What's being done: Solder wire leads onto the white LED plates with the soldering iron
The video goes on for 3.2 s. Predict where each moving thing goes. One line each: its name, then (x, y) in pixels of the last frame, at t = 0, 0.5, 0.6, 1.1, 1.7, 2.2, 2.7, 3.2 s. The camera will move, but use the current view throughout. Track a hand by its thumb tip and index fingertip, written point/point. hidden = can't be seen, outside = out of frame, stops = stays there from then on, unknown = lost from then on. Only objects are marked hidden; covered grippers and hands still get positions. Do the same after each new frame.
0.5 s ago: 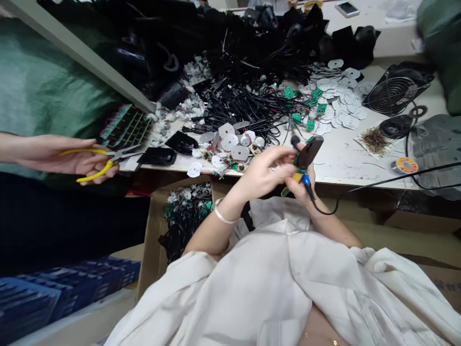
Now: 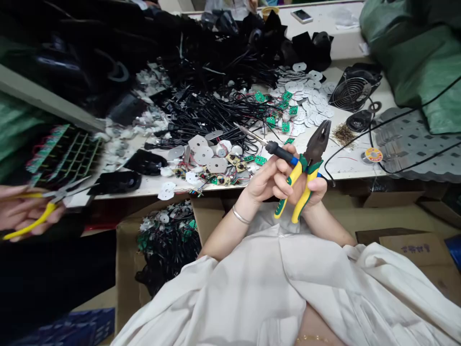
blue-handled soldering iron: (279, 152) (276, 126) (259, 108) (285, 110) (298, 111) (308, 120) (313, 127) (314, 129)
yellow and green pliers: (305, 170) (306, 171) (310, 187) (317, 203) (358, 147) (345, 148) (348, 147) (349, 148)
left hand: (281, 159)/(290, 162) (274, 119)/(283, 121) (258, 100)/(271, 103) (296, 115)/(292, 118) (304, 119)/(297, 118) (311, 121)/(309, 134) (313, 128)/(317, 141) (314, 130)/(317, 145)
right hand: (307, 183)/(283, 150) (308, 180)/(290, 160) (308, 201)/(290, 171) (307, 229)/(297, 191) (348, 168)/(339, 149) (343, 164)/(328, 135) (347, 162)/(331, 141) (348, 163)/(328, 141)

